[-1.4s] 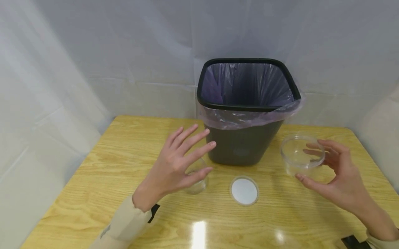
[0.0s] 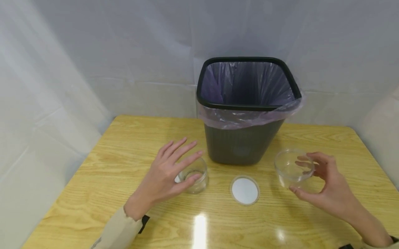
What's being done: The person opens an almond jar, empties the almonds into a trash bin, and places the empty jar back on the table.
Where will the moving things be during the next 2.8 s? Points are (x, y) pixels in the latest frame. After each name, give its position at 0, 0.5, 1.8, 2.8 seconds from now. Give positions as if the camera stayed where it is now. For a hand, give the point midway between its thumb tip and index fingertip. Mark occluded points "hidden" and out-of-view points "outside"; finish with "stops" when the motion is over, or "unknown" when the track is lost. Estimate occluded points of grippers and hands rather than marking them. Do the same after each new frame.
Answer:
clear plastic jar: (294, 169) (290, 172) (279, 183) hidden
left hand: (196, 163) (187, 162) (169, 160) unknown
right hand: (293, 171) (289, 174) (276, 181) unknown

